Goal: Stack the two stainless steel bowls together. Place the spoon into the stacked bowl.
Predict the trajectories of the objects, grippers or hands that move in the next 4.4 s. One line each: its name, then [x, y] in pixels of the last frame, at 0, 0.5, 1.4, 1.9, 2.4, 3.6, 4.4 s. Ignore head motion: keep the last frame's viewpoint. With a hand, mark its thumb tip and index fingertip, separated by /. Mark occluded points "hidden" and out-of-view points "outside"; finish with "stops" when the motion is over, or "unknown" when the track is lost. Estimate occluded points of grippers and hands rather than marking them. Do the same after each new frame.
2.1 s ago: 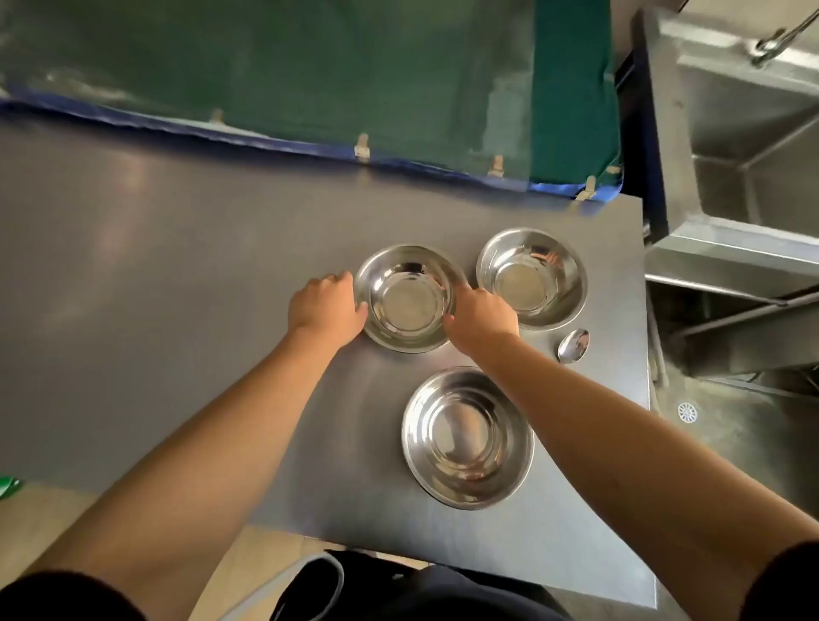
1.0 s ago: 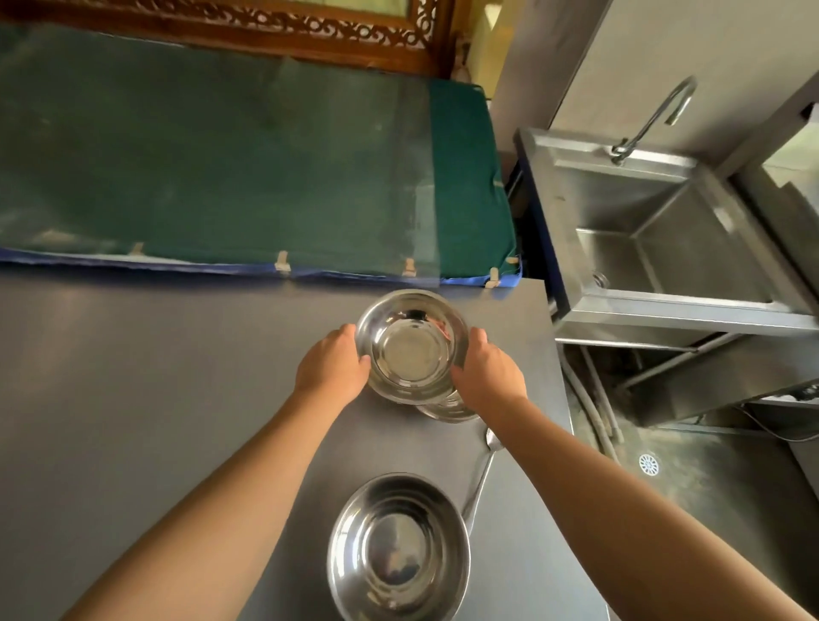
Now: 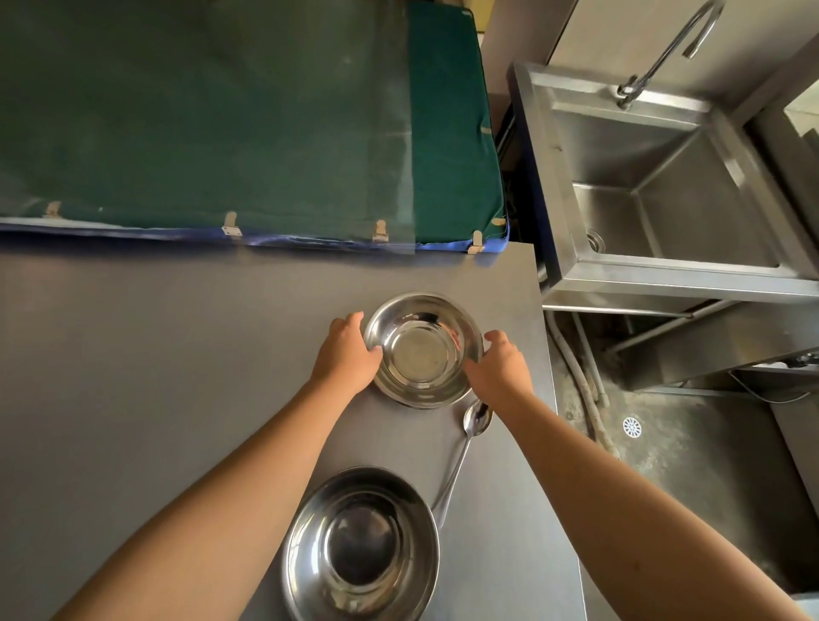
stainless steel bowl: [422, 350] [418, 355] [356, 498] [361, 610] [367, 568] [348, 532] [334, 528]
metal spoon: [461, 457] [461, 457] [461, 457] [461, 457] [461, 457] [455, 478] [422, 496]
left hand: [377, 347]/[360, 314] [357, 344]/[374, 341] [272, 493]/[281, 478] [275, 618]/[293, 620] [299, 584]/[292, 522] [277, 557]/[284, 527] [272, 552]/[268, 528]
right hand: [468, 358]/[485, 341] [480, 365]/[473, 345] [448, 496]/[434, 462] [455, 607]/[433, 569] [448, 582]/[435, 562] [456, 509]/[440, 521] [434, 512]/[426, 514]

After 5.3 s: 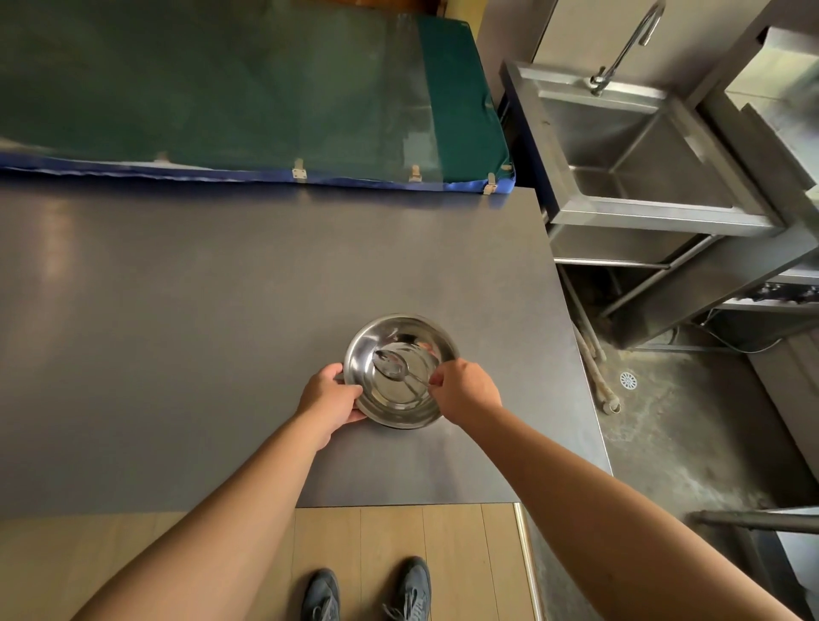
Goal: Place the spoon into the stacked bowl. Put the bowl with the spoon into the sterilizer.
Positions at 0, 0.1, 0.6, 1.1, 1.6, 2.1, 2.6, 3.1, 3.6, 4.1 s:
stainless steel bowl: [402, 371] [403, 372] [403, 370] [422, 378] [690, 425] outside hidden hidden hidden hidden
metal spoon: [418, 379] [418, 381] [424, 379] [447, 392] [716, 465] outside hidden hidden hidden hidden
left hand: [357, 392]/[354, 369] [357, 391]/[355, 371] [352, 376]/[342, 347] [370, 374]/[368, 346] [613, 378]/[626, 351] outside unknown
right hand: [439, 385]/[429, 384] [443, 381]/[434, 381] [460, 370]/[463, 357] [487, 397]/[479, 384] [797, 494]/[800, 473] unknown

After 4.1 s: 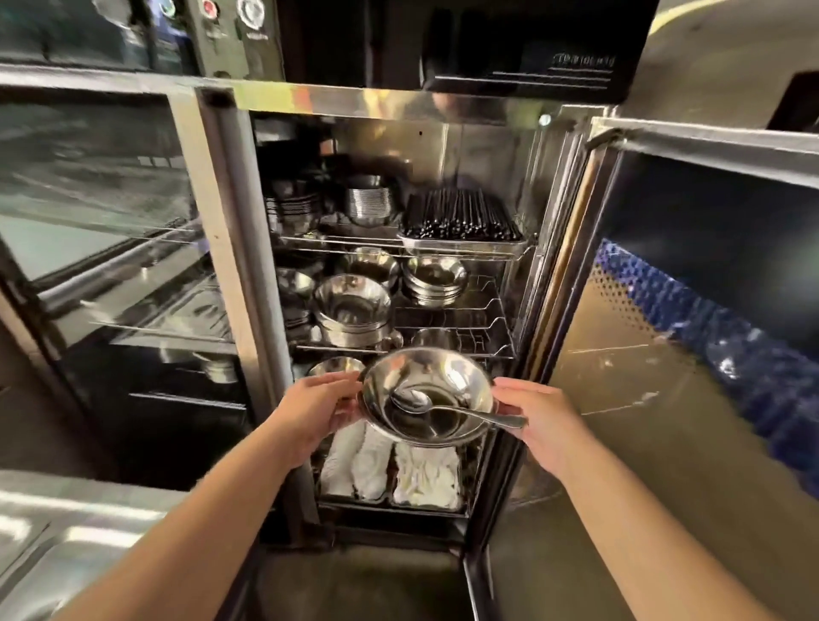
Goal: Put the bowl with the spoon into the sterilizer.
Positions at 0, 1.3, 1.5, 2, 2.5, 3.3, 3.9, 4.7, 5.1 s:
stainless steel bowl: [427, 396] [458, 321] stops
metal spoon: [457, 410] [469, 331] [467, 331] [465, 330] [461, 331] [430, 382] [402, 391] [412, 383] hidden
left hand: [361, 391]/[363, 382] [432, 314]/[435, 318] [434, 311]/[424, 316] [413, 355]/[408, 335] [398, 374]/[392, 342] [387, 384]/[389, 345] [387, 382]/[390, 344] [394, 374]/[392, 345] [420, 350]/[409, 336]
right hand: [492, 397]/[491, 384] [486, 317]/[489, 324] [483, 320]/[484, 326] [472, 329]/[476, 323] [473, 335]/[472, 341] [437, 390]/[431, 392] [411, 402]/[412, 396] [417, 395]/[417, 391] [440, 348]/[438, 348]

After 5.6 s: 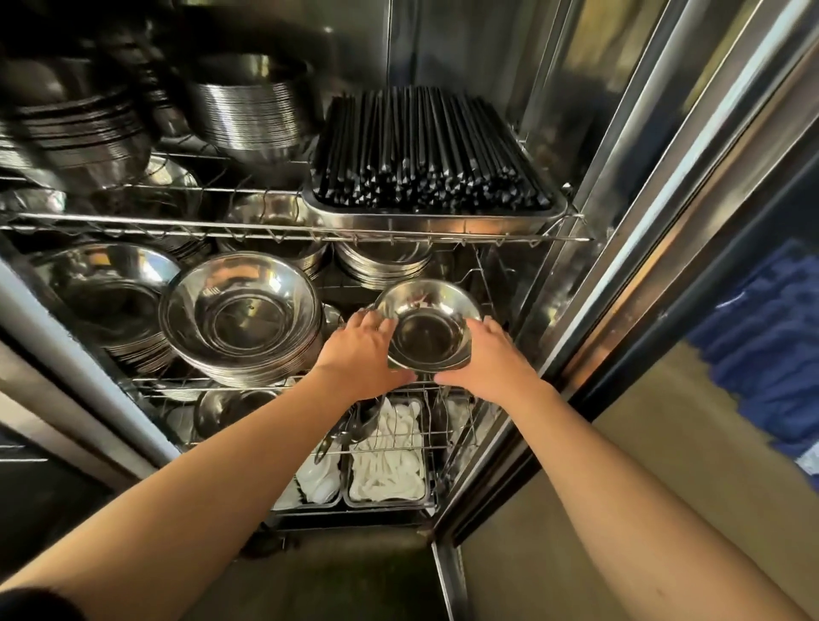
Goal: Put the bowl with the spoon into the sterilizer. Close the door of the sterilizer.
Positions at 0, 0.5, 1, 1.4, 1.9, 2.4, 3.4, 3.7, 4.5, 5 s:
stainless steel bowl: [427, 325] [422, 325] [387, 331] stops
glass sterilizer door with metal frame: [697, 403] [697, 403] [697, 403] [697, 403] [697, 403] [697, 403] hidden hidden hidden outside
left hand: [417, 374]/[391, 313] [416, 376]/[383, 320] [377, 383]/[349, 337] [361, 398]/[326, 343] [353, 426]/[329, 377] [451, 566]/[448, 512] unknown
right hand: [433, 378]/[470, 314] [428, 380]/[451, 330] [397, 388]/[424, 331] [417, 394]/[455, 328] [447, 403]/[451, 378] [652, 606]/[658, 609] unknown

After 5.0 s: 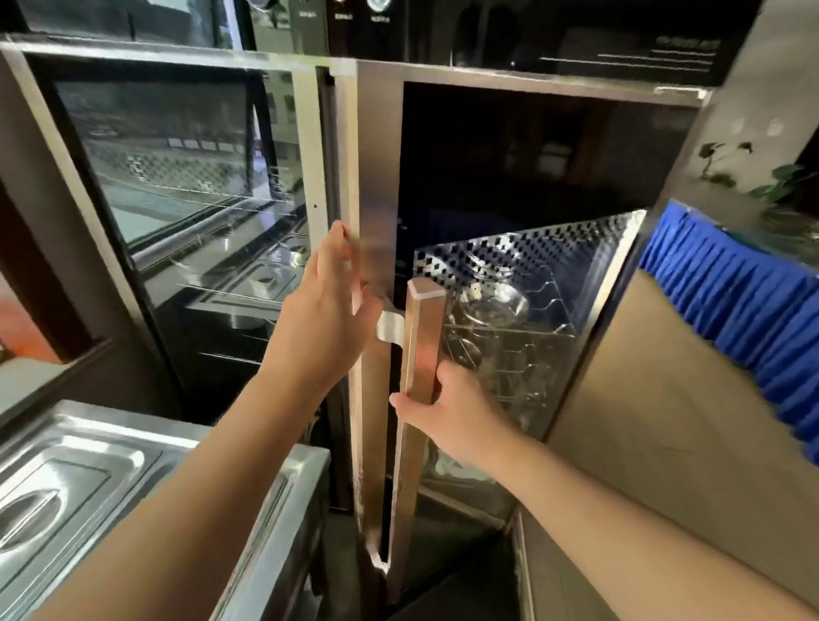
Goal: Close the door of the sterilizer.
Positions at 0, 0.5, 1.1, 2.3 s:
glass sterilizer door with metal frame: [493, 301] [453, 244] [451, 224] [441, 230]
left hand: [378, 287]/[348, 227] [333, 227]/[319, 191] [331, 219]/[302, 191] [320, 226]/[298, 192]
right hand: [390, 397]/[405, 397] [329, 304]/[335, 307] [326, 271]/[334, 275] [341, 265]/[344, 265]

